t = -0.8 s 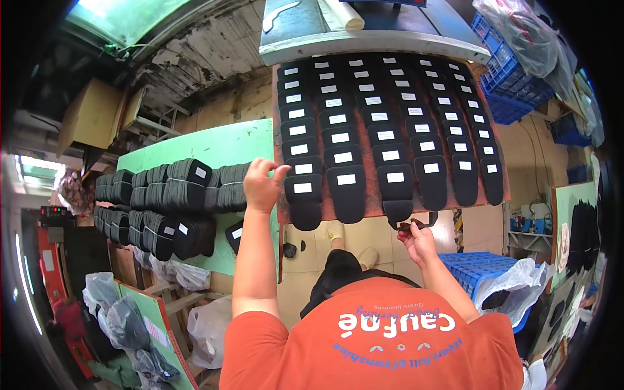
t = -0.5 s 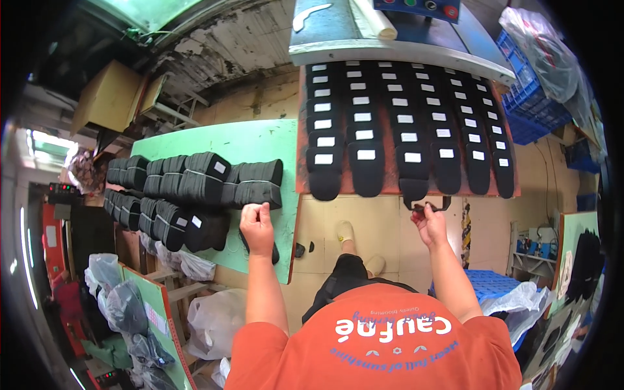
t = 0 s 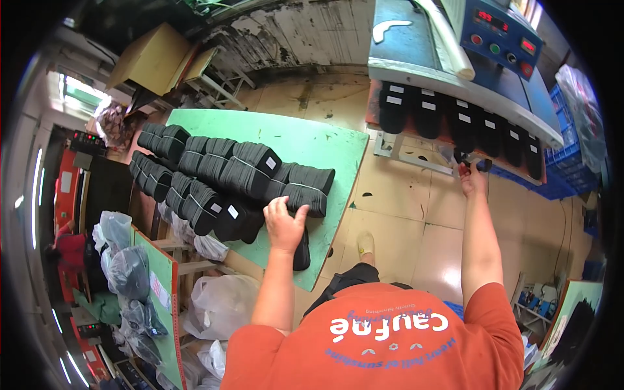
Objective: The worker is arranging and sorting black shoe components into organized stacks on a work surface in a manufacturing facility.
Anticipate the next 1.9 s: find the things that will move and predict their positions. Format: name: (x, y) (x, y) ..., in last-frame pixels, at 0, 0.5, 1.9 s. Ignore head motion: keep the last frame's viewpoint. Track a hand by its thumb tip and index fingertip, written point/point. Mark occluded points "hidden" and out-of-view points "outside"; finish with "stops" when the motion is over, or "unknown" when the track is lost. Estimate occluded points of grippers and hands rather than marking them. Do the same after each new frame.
banded stack of black shoe pieces: (308, 189) (313, 185) (368, 222)
left hand: (307, 208)/(285, 198) (327, 207)/(299, 179) (379, 239)/(372, 234)
right hand: (472, 163)/(467, 163) (478, 139)/(471, 141) (369, 210)/(365, 182)

